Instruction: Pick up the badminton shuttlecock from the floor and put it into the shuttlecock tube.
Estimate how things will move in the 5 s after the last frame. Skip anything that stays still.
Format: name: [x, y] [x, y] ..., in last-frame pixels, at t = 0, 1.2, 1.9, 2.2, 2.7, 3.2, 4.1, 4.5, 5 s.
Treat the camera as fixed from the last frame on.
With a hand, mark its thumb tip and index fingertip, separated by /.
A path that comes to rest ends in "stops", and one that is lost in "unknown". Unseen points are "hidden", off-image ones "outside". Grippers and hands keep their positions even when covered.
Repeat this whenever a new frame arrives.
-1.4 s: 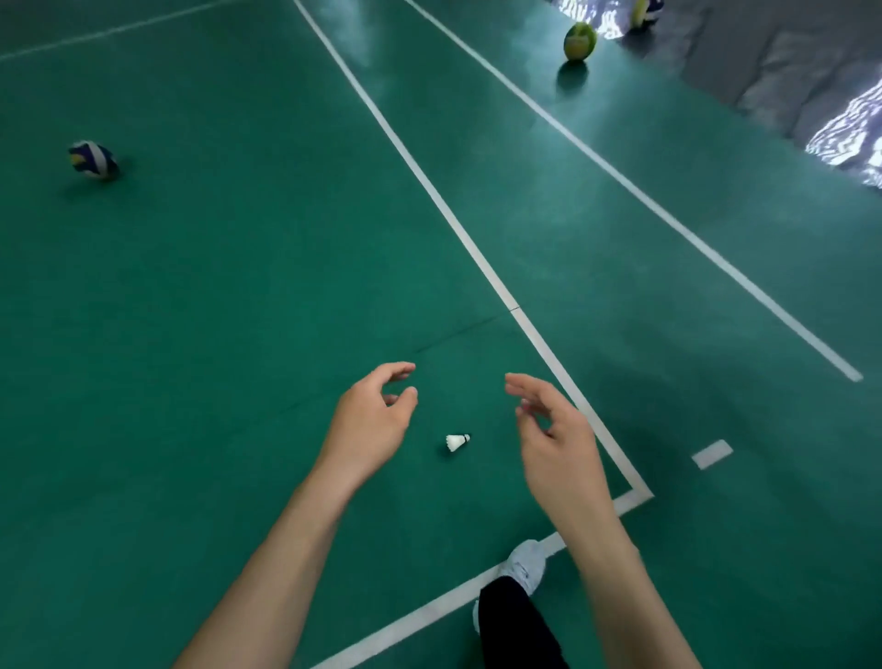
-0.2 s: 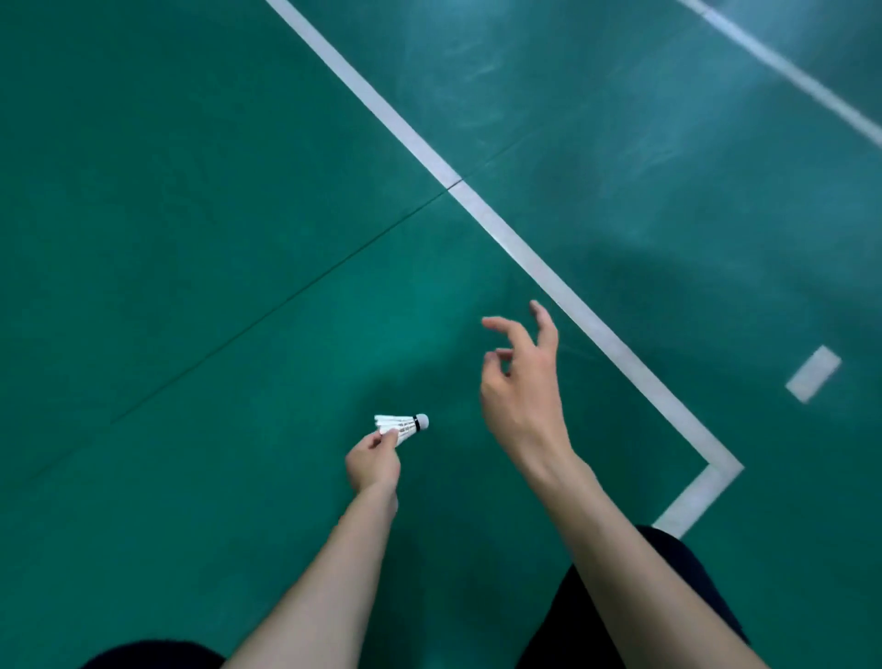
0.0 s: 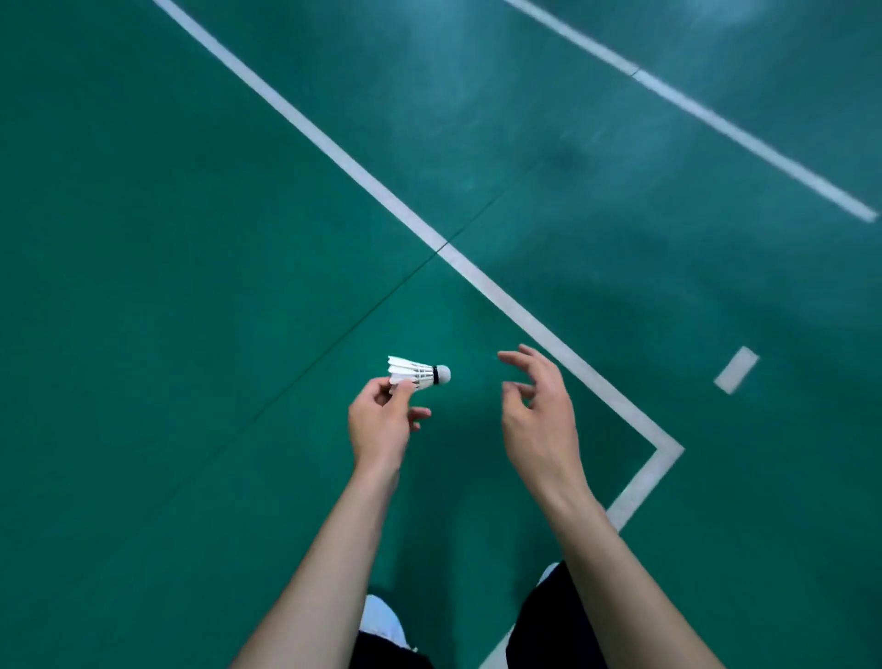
white feather shuttlecock: [418, 374] hidden hidden hidden hidden outside hidden hidden hidden

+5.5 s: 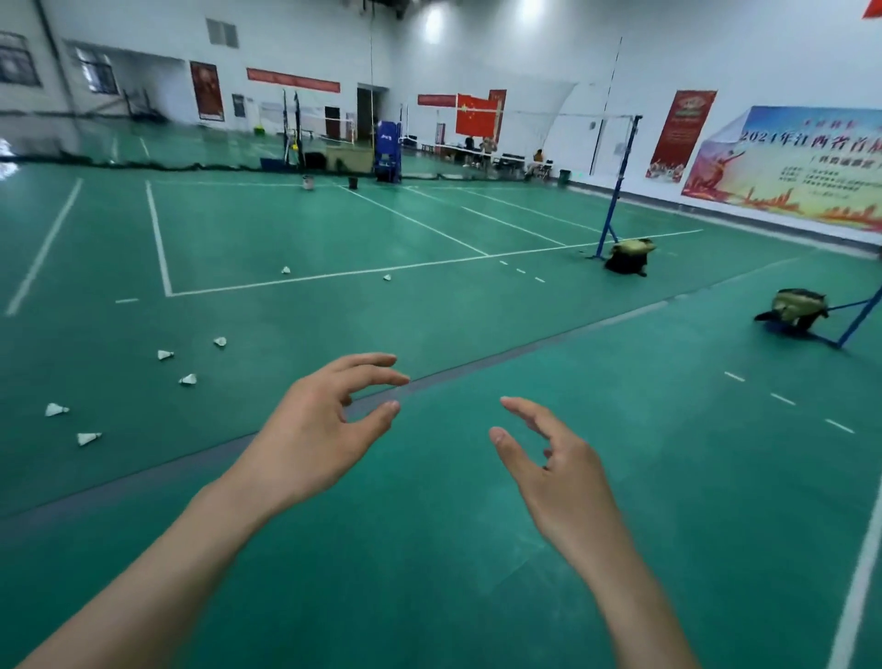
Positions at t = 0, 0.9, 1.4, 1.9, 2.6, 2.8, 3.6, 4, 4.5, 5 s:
white feather shuttlecock: [189, 379] [189, 379] [189, 379] [189, 379] [189, 379] [189, 379] [189, 379] [186, 377] [172, 303] [152, 206]
white feather shuttlecock: [220, 341] [220, 341] [220, 341] [220, 341] [220, 341] [220, 341] [220, 341] [219, 340] [193, 288] [167, 199]
left hand: [397, 404]/[412, 380] [335, 221]/[337, 215] [309, 205]/[313, 202] [281, 208]/[282, 201] [232, 214]/[232, 207] [219, 230]/[214, 231] [198, 355]/[198, 358] [191, 373]/[187, 376] [175, 299]/[176, 300] [158, 202]/[158, 204]
right hand: [498, 431]/[501, 397] [374, 216]/[366, 211] [338, 204]/[333, 198] [300, 199]/[297, 197] [255, 203]/[255, 206] [237, 213]/[237, 216] [228, 328]/[225, 331] [231, 339]/[222, 341] [197, 290]/[198, 293] [171, 201]/[174, 201]

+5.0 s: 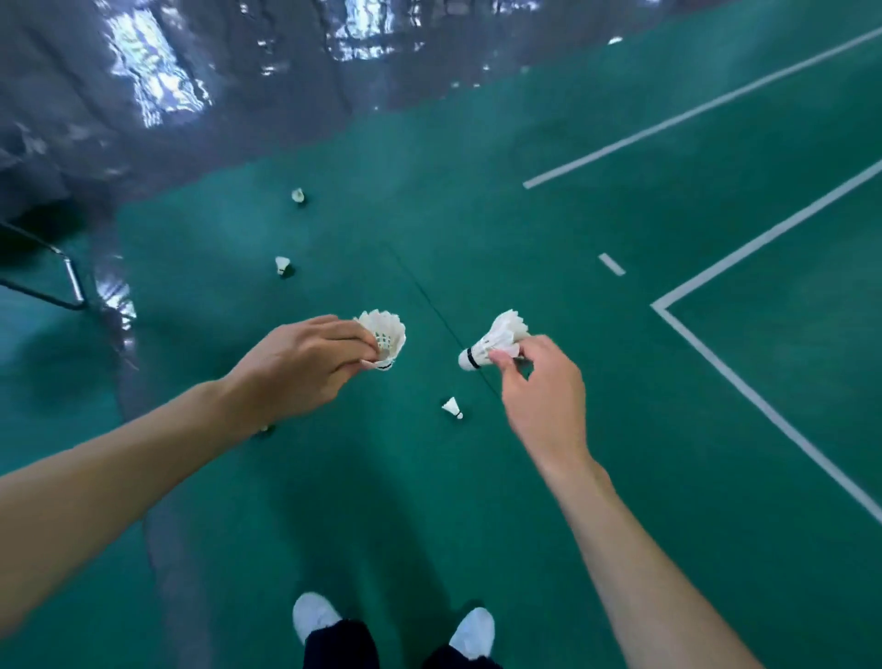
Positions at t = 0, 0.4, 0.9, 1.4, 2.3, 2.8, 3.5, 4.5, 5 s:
white feather shuttlecock: [382, 339] [84, 347] outside outside outside outside outside outside outside
white feather shuttlecock: [495, 341] [220, 312] outside outside outside outside outside outside outside
left hand: [370, 358]/[375, 359] [32, 384]/[39, 383] outside outside outside outside outside outside outside
right hand: [497, 354]/[500, 369] [198, 323]/[209, 346] outside outside outside outside outside outside outside

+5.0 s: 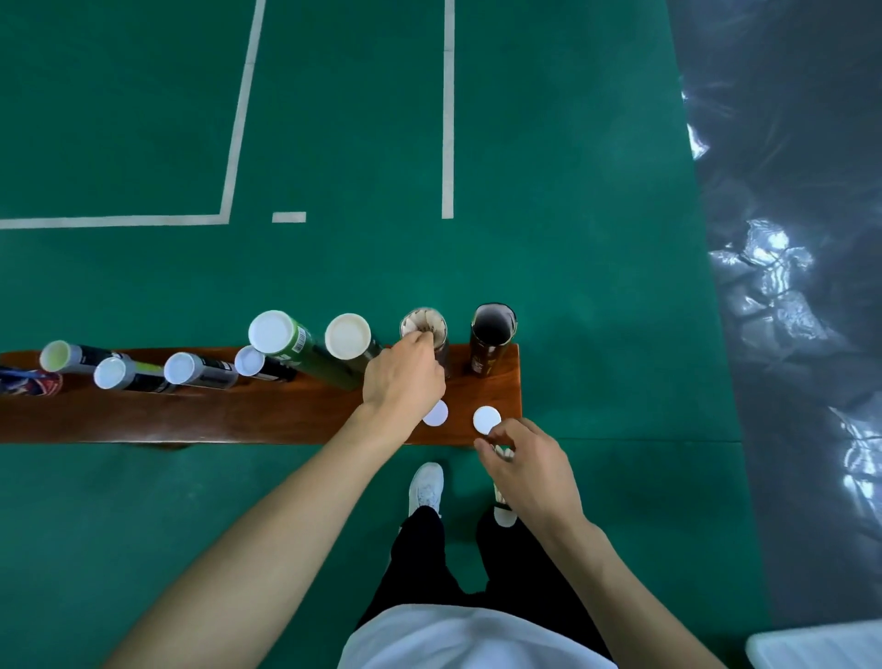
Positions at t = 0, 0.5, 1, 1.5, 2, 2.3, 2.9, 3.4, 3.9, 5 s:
white feather shuttlecock: [504, 486] [494, 507] [497, 470] [495, 478] [473, 478] [462, 451] [456, 457] [464, 464] [465, 466] [458, 451]
round white tube lid: [436, 412] [436, 412] [438, 408] [438, 433] [397, 353] [414, 320] [421, 325] [423, 323] [429, 328] hidden
left hand: [430, 356]/[425, 343] [418, 444]/[426, 444] [441, 424]/[437, 409] [445, 444]/[435, 425] [379, 334]/[389, 347] [418, 295]/[415, 292] [427, 301]/[418, 283] [440, 346]/[424, 287] [447, 301]/[429, 271] [434, 282]/[428, 303]
right hand: [479, 438]/[491, 445] [470, 442]/[478, 451] [480, 420]/[483, 427] [474, 428]/[482, 437] [445, 412]/[451, 422] [436, 389]/[442, 398] [428, 391]/[437, 401] [438, 395]/[446, 406] [441, 396]/[449, 407] [435, 386]/[444, 398]

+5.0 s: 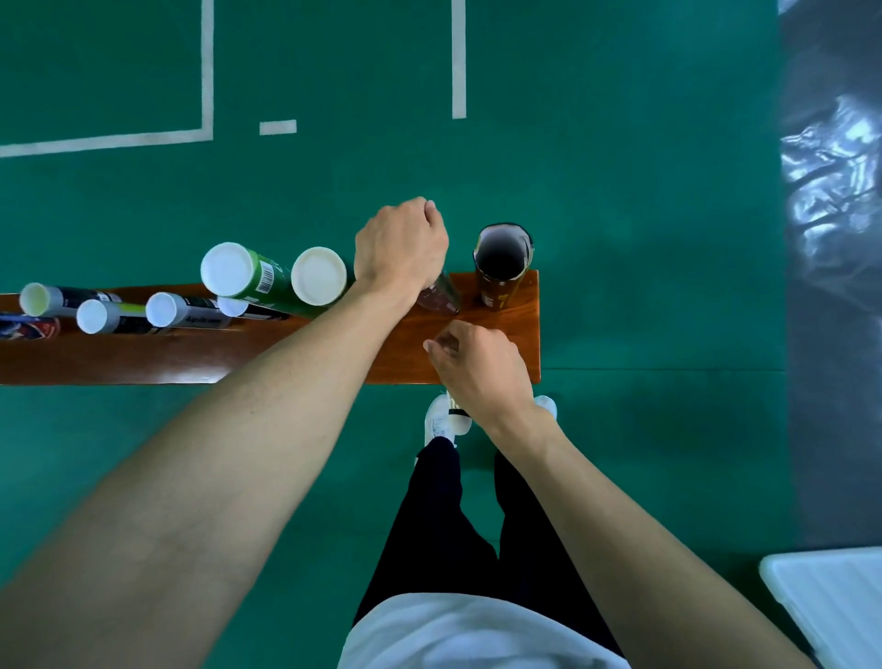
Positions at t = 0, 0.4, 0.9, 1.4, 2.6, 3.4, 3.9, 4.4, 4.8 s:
white feather shuttlecock: [458, 411] [481, 418] [506, 419] [531, 402] hidden [493, 255] [493, 255] hidden hidden
round white tube lid: hidden hidden [424, 272] [418, 268] hidden [405, 262] [405, 262] hidden hidden
left hand: [425, 201]/[419, 229] [434, 193]/[424, 231] [432, 190]/[420, 237] [439, 183]/[418, 239] [390, 252]/[422, 251] [391, 286]/[409, 253] unknown
right hand: [429, 334]/[441, 348] [458, 341]/[464, 350] [488, 342]/[492, 386] [518, 354]/[515, 359] [455, 289]/[481, 214] [515, 245]/[556, 146] unknown

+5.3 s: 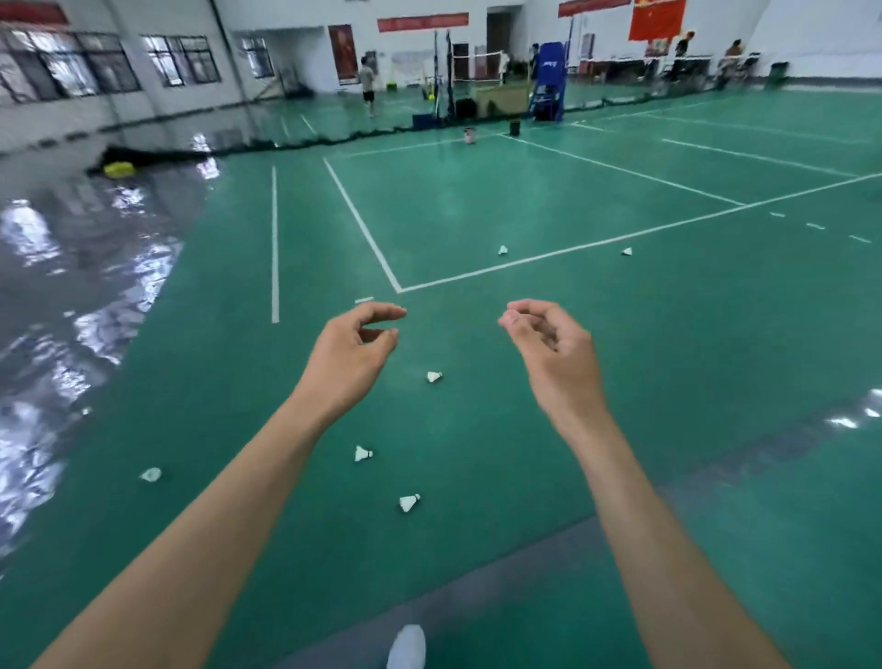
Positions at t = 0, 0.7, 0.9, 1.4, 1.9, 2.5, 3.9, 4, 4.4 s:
white feather shuttlecock: [409, 503] [409, 503] [409, 503] [409, 503] [409, 503] [411, 503] [332, 341] [330, 306] [327, 208]
white feather shuttlecock: [362, 454] [362, 454] [362, 454] [362, 454] [362, 454] [362, 454] [334, 322] [335, 289] [337, 198]
left hand: [395, 331]/[406, 317] [379, 241]/[385, 229] [379, 233]/[385, 223] [352, 244]/[355, 237] [369, 349]/[368, 348] [401, 483]/[398, 489] [337, 329]/[339, 332] [334, 292]/[335, 296] [333, 197]/[338, 196]
right hand: [507, 316]/[506, 315] [434, 226]/[432, 226] [428, 217]/[426, 218] [385, 216]/[383, 216] [376, 312]/[366, 313] [379, 437]/[362, 437] [339, 314]/[342, 316] [338, 281]/[340, 282] [345, 187]/[350, 190]

